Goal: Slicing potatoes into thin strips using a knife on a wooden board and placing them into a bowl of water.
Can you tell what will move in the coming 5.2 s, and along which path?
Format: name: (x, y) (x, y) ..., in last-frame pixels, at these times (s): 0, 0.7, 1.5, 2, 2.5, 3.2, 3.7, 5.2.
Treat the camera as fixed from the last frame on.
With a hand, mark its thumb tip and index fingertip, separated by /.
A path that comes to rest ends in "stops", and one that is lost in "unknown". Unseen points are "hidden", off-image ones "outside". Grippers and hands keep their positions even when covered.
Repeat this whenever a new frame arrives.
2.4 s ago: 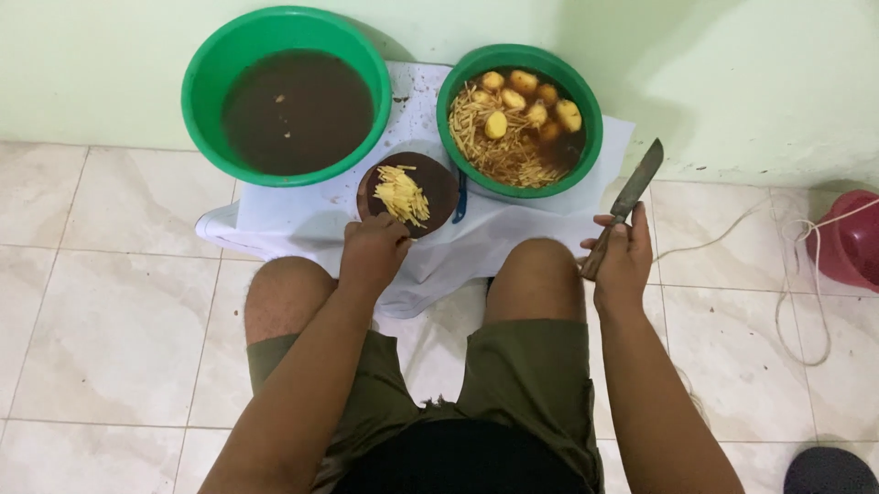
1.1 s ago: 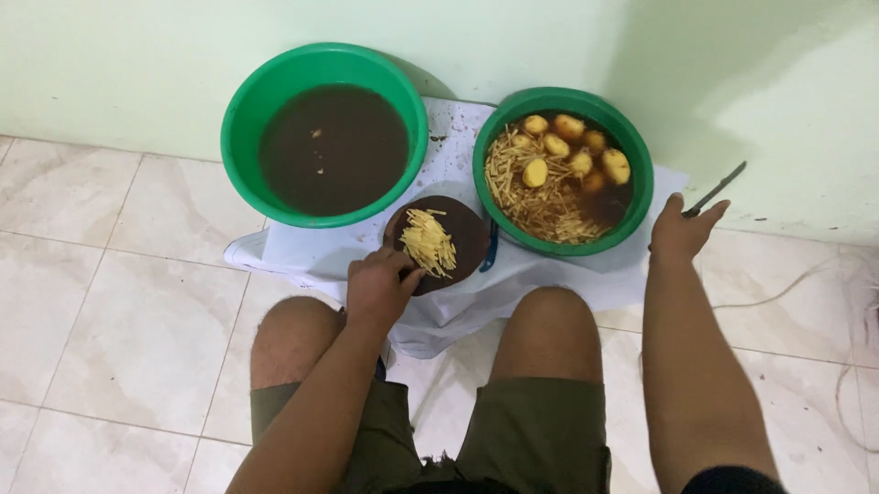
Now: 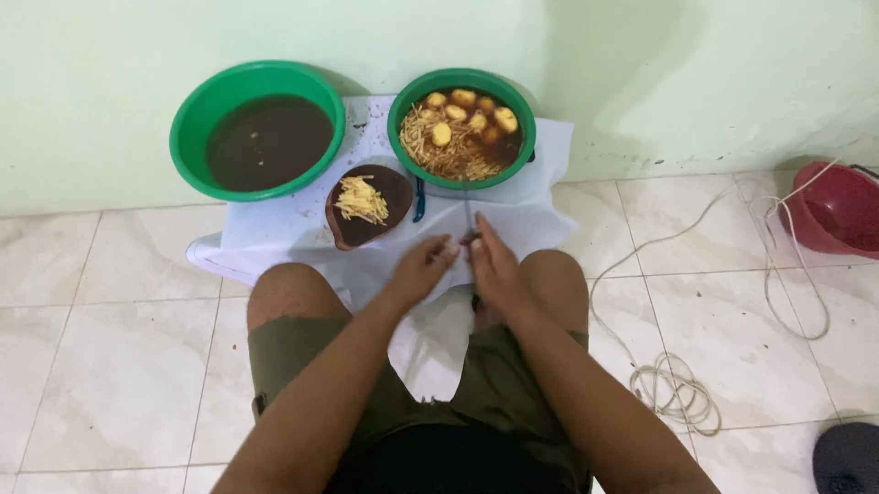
kitchen knife with wooden handle: (468, 228) (353, 197) (419, 193) (510, 190) (491, 201) (465, 184) (475, 178) (457, 178)
left hand: (454, 253)/(450, 241) (362, 228)/(373, 233) (407, 203)/(425, 203) (475, 214)/(471, 196) (430, 222)/(424, 212) (432, 249)/(412, 209) (428, 243)/(410, 203) (416, 249)/(407, 212)
right hand: (478, 243)/(479, 216) (545, 189)/(544, 190) (483, 210)/(474, 205) (496, 214)/(491, 218) (489, 221)/(487, 226) (476, 214)/(487, 208) (486, 216)/(499, 199) (467, 217)/(484, 197)

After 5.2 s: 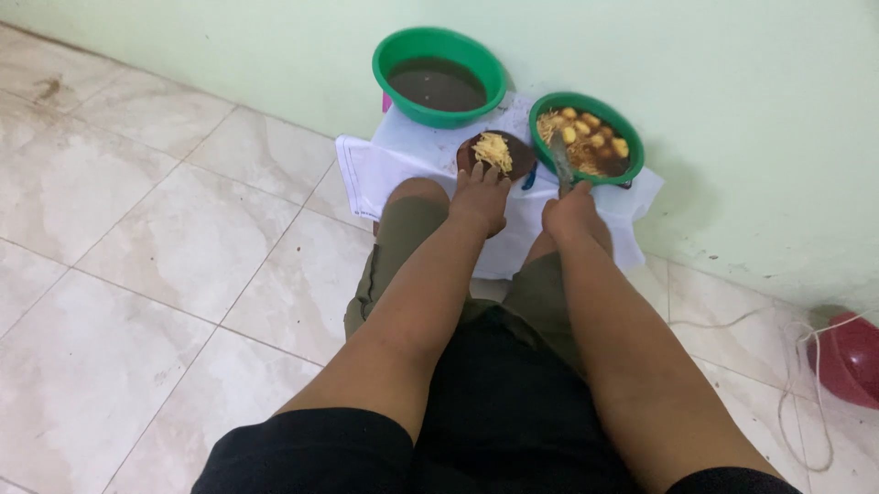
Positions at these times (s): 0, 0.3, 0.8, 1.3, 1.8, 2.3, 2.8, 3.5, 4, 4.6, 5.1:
kitchen knife with wooden handle: (563, 165) (592, 146) (601, 162) (528, 146) (581, 132) (614, 174) (594, 163) (629, 164) (583, 151) (606, 152) (597, 154)
round dark wooden cutting board: (496, 158) (496, 158) (494, 145) (485, 143) (522, 132) (569, 113) (571, 110) (564, 109) (571, 109) stops
pile of thin potato strips: (493, 151) (493, 151) (489, 143) (481, 142) (517, 134) (569, 118) (574, 119) (577, 111) (587, 94) (594, 106) hidden
left hand: (499, 216)/(503, 182) (500, 193)/(491, 157) (475, 170)/(446, 156) (464, 156)/(436, 176) (496, 157)/(485, 155) (549, 135)/(536, 138) (552, 135)/(539, 134) (547, 132)/(533, 136) (556, 138)/(544, 137) (557, 137)/(545, 138) (561, 140)/(551, 141)
right hand: (560, 203)/(579, 193) (583, 183)/(595, 172) (588, 171)/(600, 167) (525, 148)/(523, 159) (567, 158)/(580, 160) (628, 202)/(636, 182) (605, 186)/(614, 169) (632, 182)/(642, 172) (598, 177)/(603, 165) (617, 170)/(622, 162) (613, 180)/(617, 166)

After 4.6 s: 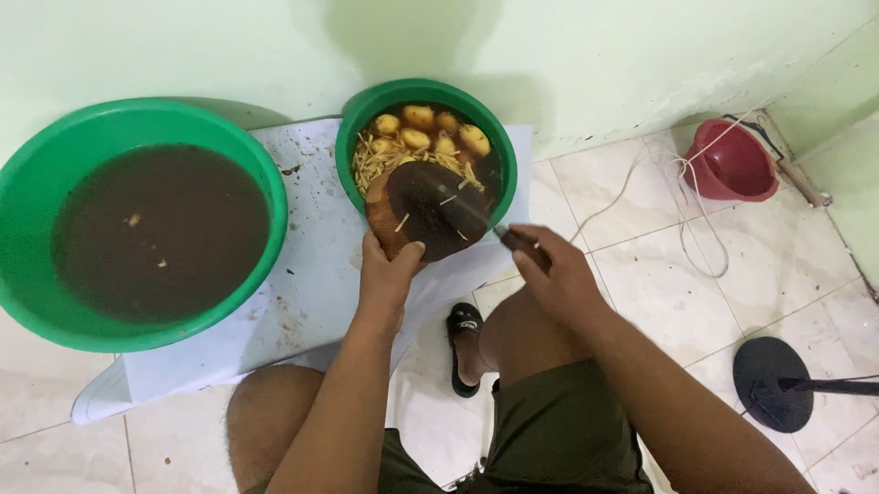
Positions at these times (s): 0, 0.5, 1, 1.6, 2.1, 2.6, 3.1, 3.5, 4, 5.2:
kitchen knife with wooden handle: (489, 225) (480, 231) (491, 228) (495, 250) (485, 249) (467, 237) (501, 206) (483, 205) (513, 213) (514, 217)
round dark wooden cutting board: (427, 211) (431, 211) (429, 211) (417, 205) (414, 204) (414, 204) (422, 209) (422, 209) (411, 204) (387, 213)
left hand: (423, 240)/(400, 223) (431, 242)/(410, 224) (430, 242)/(403, 219) (421, 236)/(391, 214) (415, 234)/(387, 218) (420, 236)/(387, 215) (422, 242)/(387, 218) (422, 243)/(389, 218) (413, 244)/(376, 218) (395, 252)/(347, 230)
right hand: (518, 251)/(514, 228) (518, 262)/(511, 237) (525, 258)/(523, 236) (533, 274)/(521, 250) (524, 275)/(513, 249) (504, 264)/(496, 236) (529, 233)/(527, 209) (500, 232)/(499, 206) (546, 241)/(533, 217) (531, 239)/(526, 223)

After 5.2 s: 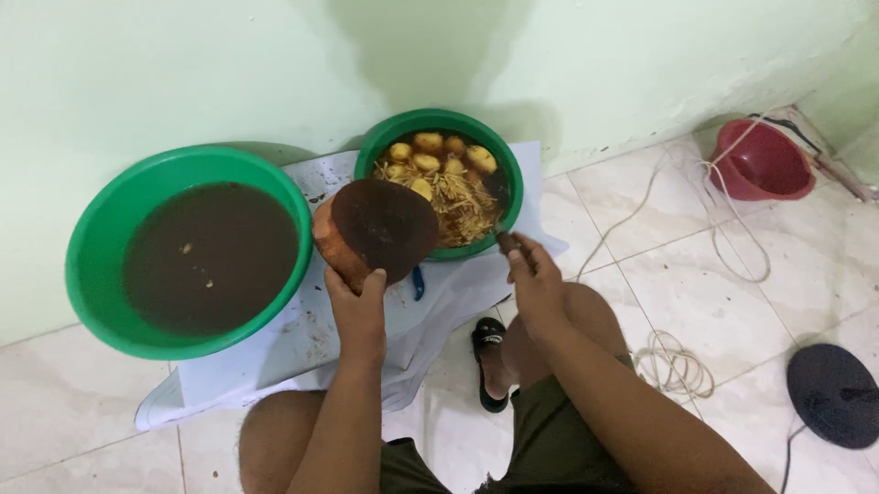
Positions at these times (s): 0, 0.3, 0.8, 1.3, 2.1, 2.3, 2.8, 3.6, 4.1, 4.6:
kitchen knife with wooden handle: (500, 229) (494, 202) (465, 232) (508, 292) (515, 194) (510, 198) (512, 203) (511, 198) (507, 196) (488, 212)
round dark wooden cutting board: (376, 232) (375, 280) (361, 305) (359, 298) (360, 282) stops
peeled yellow potato piece: (422, 189) (422, 189) (422, 189) (422, 189) (427, 191) (428, 191) (430, 192) (433, 186) (434, 182) (388, 229)
left hand: (380, 268)/(340, 250) (362, 333)/(349, 304) (349, 335)/(309, 337) (377, 327)/(314, 322) (422, 205)/(418, 189) (409, 202)/(413, 189) (420, 193)/(420, 174) (422, 210)/(423, 214) (434, 189)/(425, 172) (394, 231)/(374, 214)
right hand: (516, 250)/(514, 234) (521, 233)/(504, 221) (493, 264)/(487, 237) (536, 331)/(525, 297) (533, 233)/(522, 213) (530, 234)/(517, 214) (531, 235)/(518, 217) (530, 233)/(516, 216) (529, 231)/(513, 214) (508, 242)/(496, 226)

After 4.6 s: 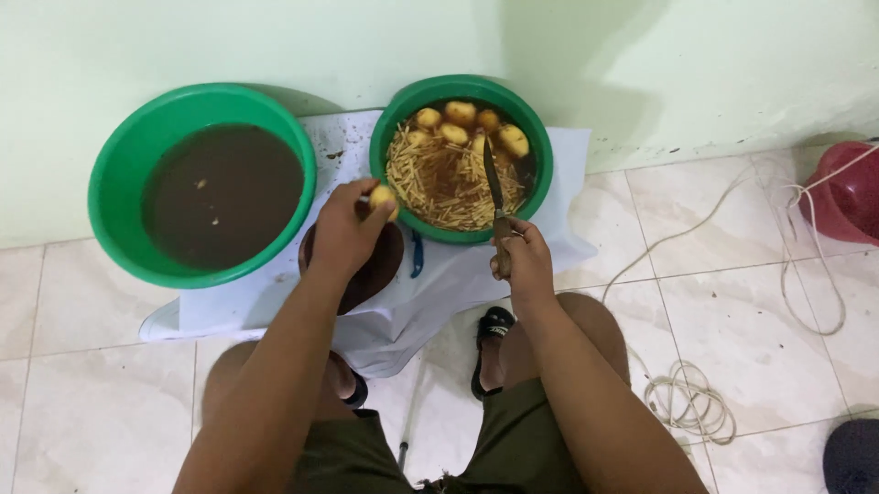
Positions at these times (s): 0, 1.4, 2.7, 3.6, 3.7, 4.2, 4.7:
kitchen knife with wooden handle: (497, 203) (381, 285) (372, 273) (384, 281) (386, 279) (392, 295) (388, 275)
peeled yellow potato piece: (383, 202) (351, 259) (355, 258) hidden hidden hidden hidden
left hand: (392, 205)/(376, 184) (356, 264)/(347, 249) (355, 266)/(350, 253) (367, 254)/(362, 226) (362, 246)/(357, 217) (392, 223)/(396, 229) (370, 228)/(357, 205)
right hand: (510, 239)/(504, 220) (402, 300)/(395, 331) (385, 285)/(393, 322) (394, 291)/(414, 314) (396, 290)/(414, 312) (390, 296)/(403, 317) (401, 283)/(410, 312)

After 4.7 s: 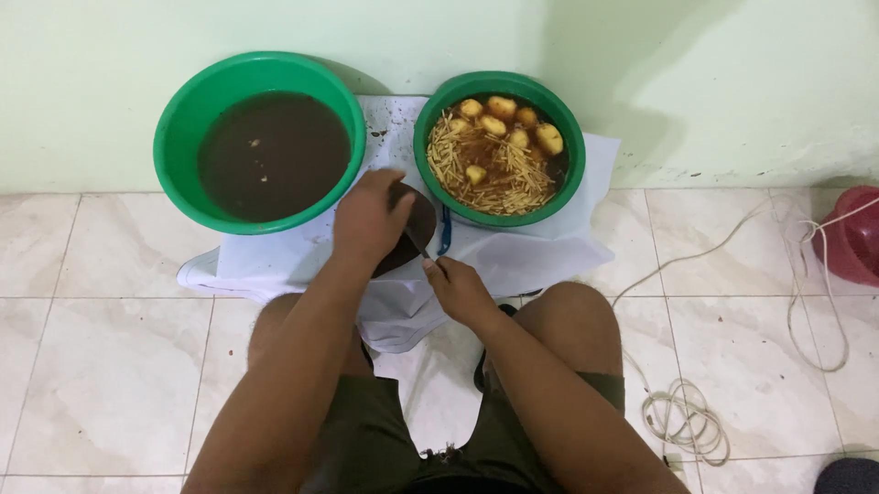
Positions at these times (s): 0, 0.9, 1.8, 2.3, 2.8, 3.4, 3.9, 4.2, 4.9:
kitchen knife with wooden handle: (419, 247) (402, 253) (402, 262) (402, 257) (405, 260) (402, 263) (404, 262) (414, 261) (402, 268)
left hand: (410, 200)/(400, 176) (387, 244)/(381, 229) stops
right hand: (430, 256)/(435, 285) (424, 279)/(413, 313) (419, 280)/(411, 311) (419, 276)/(411, 307) (426, 284)/(415, 316) (418, 282)/(411, 313) (421, 284)/(415, 311) (430, 283)/(420, 312) (420, 289)/(413, 321)

